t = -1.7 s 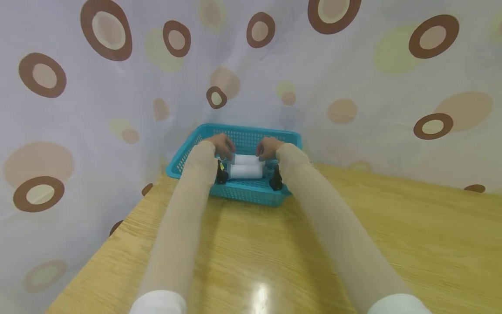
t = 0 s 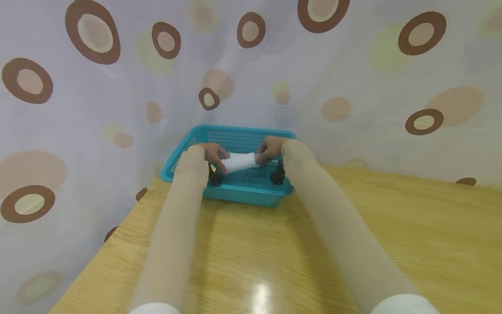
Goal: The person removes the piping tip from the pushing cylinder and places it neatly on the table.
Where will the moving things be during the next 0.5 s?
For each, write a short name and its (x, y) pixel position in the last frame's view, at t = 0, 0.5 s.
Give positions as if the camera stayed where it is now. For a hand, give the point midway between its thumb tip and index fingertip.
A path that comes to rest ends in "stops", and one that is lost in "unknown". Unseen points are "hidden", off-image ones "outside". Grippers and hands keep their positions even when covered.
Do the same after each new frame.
white piping cylinder: (238, 163) (247, 155)
gray-green screw ring: (257, 159) (267, 152)
right hand: (262, 160) (272, 152)

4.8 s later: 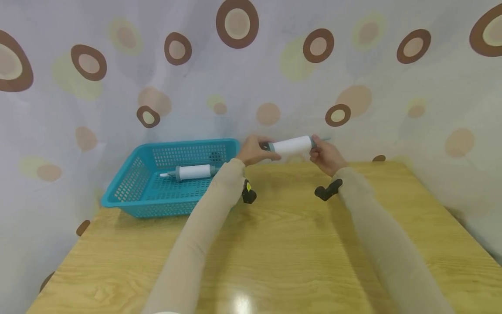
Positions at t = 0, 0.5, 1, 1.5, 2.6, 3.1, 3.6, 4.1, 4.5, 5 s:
right hand: (315, 140) (321, 137) (314, 142) (308, 144) (317, 138) (318, 138) (316, 138) (315, 137) (319, 140) (326, 143)

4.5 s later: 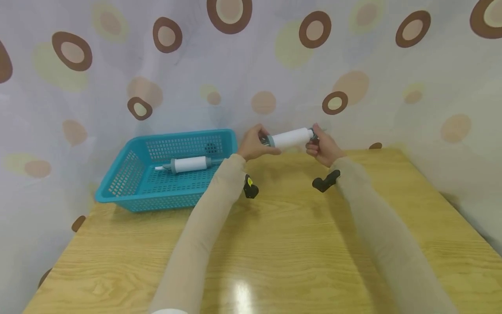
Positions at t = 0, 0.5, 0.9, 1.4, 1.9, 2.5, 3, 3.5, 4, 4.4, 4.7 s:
white piping cylinder: (290, 139) (293, 144) (289, 165) (288, 165) (285, 170) (290, 174) stops
gray-green piping tip: (325, 130) (330, 132) (330, 128) (330, 131) (326, 131) (322, 135) (302, 137) (293, 135) (291, 137) (291, 137) (288, 139)
gray-green screw ring: (313, 134) (318, 135) (318, 133) (317, 134) (313, 135) (308, 137) (305, 138) (304, 137) (301, 138) stops
left hand: (279, 146) (279, 149) (279, 161) (279, 160) (273, 170) (300, 146) (311, 138) (306, 138) (304, 139) stops
right hand: (316, 130) (322, 133) (323, 131) (321, 132) (318, 133) (311, 135) (309, 134) (312, 136) (309, 137) (309, 135) (305, 137)

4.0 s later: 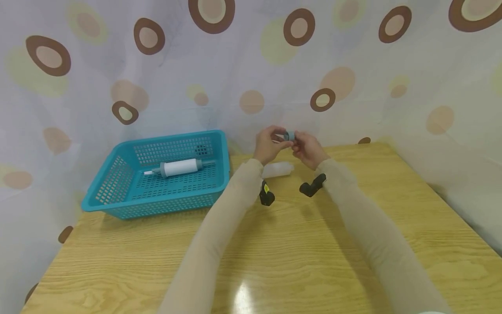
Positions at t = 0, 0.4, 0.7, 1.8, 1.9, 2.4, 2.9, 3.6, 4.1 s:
gray-green piping tip: (280, 136) (280, 135) (277, 138) (281, 141) (280, 141) (283, 142) (289, 149) (306, 165) (304, 171)
gray-green screw ring: (290, 136) (290, 135) (287, 137) (289, 140) (288, 140) (295, 140) (311, 137) (320, 156) (321, 171)
left hand: (294, 138) (293, 137) (292, 139) (296, 142) (296, 141) (291, 140) (297, 150) (305, 168) (304, 171)
right hand: (298, 135) (298, 133) (294, 136) (296, 137) (295, 138) (298, 136) (311, 136) (321, 156) (323, 170)

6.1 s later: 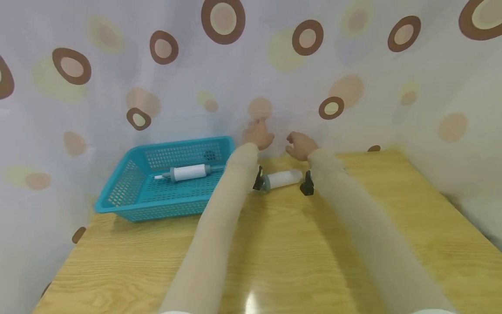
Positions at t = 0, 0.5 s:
left hand: (274, 126) (238, 126)
right hand: (291, 143) (257, 139)

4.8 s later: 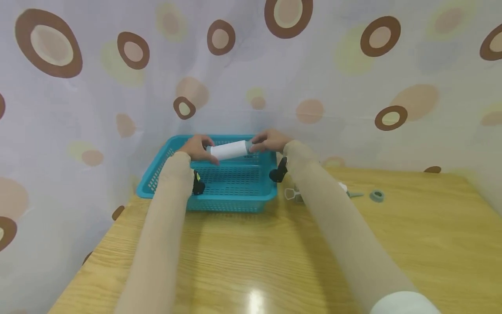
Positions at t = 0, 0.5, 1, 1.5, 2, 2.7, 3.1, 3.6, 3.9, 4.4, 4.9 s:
white piping cylinder: (228, 151) (252, 138) (288, 134) (322, 143) (344, 149) (344, 153) (343, 153) (343, 153) (341, 150) stops
left hand: (224, 156) (247, 146) (278, 139) (309, 145) (331, 152) (330, 159) stops
right hand: (257, 147) (280, 135) (315, 130) (346, 136) (370, 143) (370, 148) (370, 150) (371, 147) (369, 146) (366, 150) (370, 146)

